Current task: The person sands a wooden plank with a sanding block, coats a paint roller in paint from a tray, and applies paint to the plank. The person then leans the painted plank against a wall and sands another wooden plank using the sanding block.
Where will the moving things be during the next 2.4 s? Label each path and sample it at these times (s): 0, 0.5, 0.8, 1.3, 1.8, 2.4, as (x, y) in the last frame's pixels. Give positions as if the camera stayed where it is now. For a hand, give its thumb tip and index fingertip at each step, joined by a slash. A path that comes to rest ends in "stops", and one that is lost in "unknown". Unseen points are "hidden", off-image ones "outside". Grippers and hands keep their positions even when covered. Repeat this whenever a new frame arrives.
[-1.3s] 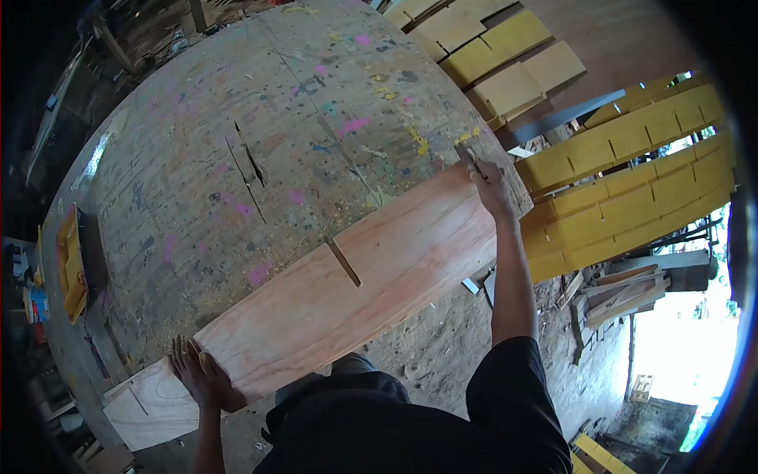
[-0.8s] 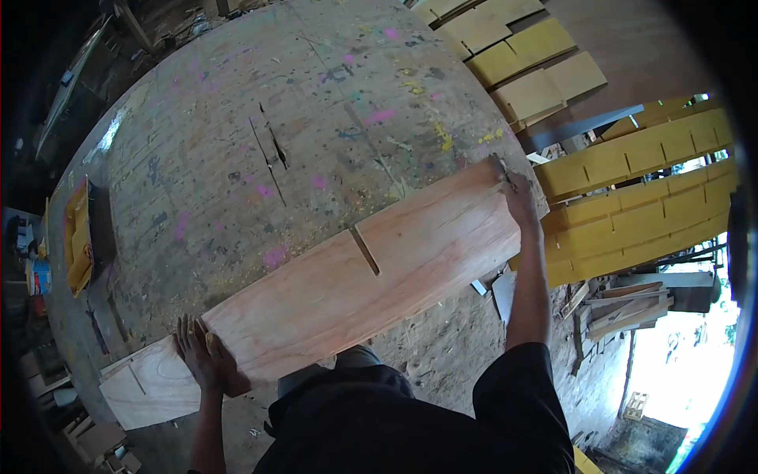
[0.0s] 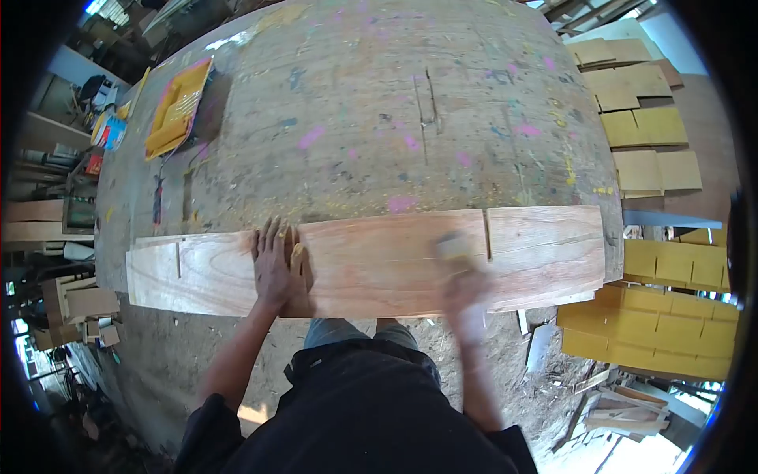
sanding block: (452, 254) (363, 266) (447, 281) (432, 283) (311, 297) (161, 316)
left hand: (298, 249)/(284, 222) (213, 276)/(192, 256) (199, 278)/(181, 258) (195, 278)/(177, 258) (176, 286)/(154, 276) (155, 339)/(152, 335)
right hand: (460, 285)/(467, 272) (377, 298)/(389, 277) (422, 301)/(430, 290) (411, 304)/(417, 293) (316, 324)/(305, 305) (169, 320)/(160, 316)

